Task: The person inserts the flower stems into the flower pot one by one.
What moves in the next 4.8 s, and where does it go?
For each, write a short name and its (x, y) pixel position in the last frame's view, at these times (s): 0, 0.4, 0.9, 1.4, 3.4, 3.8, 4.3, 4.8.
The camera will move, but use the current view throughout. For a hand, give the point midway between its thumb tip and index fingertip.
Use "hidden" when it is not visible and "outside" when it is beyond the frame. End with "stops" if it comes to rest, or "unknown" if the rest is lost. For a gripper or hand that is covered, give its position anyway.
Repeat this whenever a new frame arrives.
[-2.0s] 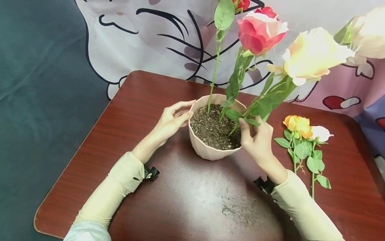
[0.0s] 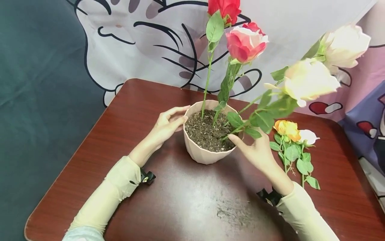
pale yellow rose: (278, 105) (286, 117) stops
orange rose: (286, 153) (286, 153) (286, 153) (286, 153) hidden (357, 146) (251, 74) (213, 64)
right hand: (234, 131) (248, 131) (280, 148) (294, 171) unknown

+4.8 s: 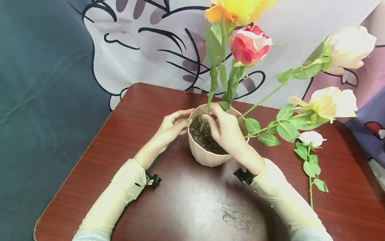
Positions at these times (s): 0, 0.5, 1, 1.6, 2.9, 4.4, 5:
orange rose: (217, 67) (199, 67) (196, 70) (209, 70) (193, 65) stops
white rose: (311, 169) (311, 169) (311, 169) (311, 169) (311, 169) (312, 176) (321, 170)
right hand: (205, 115) (200, 117) (200, 117) (200, 117) (267, 167) (312, 199) (324, 197)

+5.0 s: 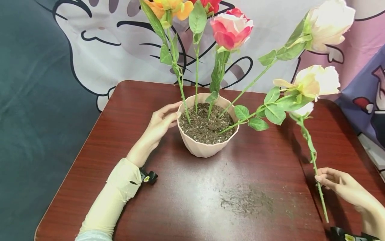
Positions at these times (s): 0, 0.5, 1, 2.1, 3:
white rose: (312, 151) (356, 131) (373, 162) (239, 82) hidden
right hand: (316, 176) (336, 175) (360, 159) (210, 126) unknown

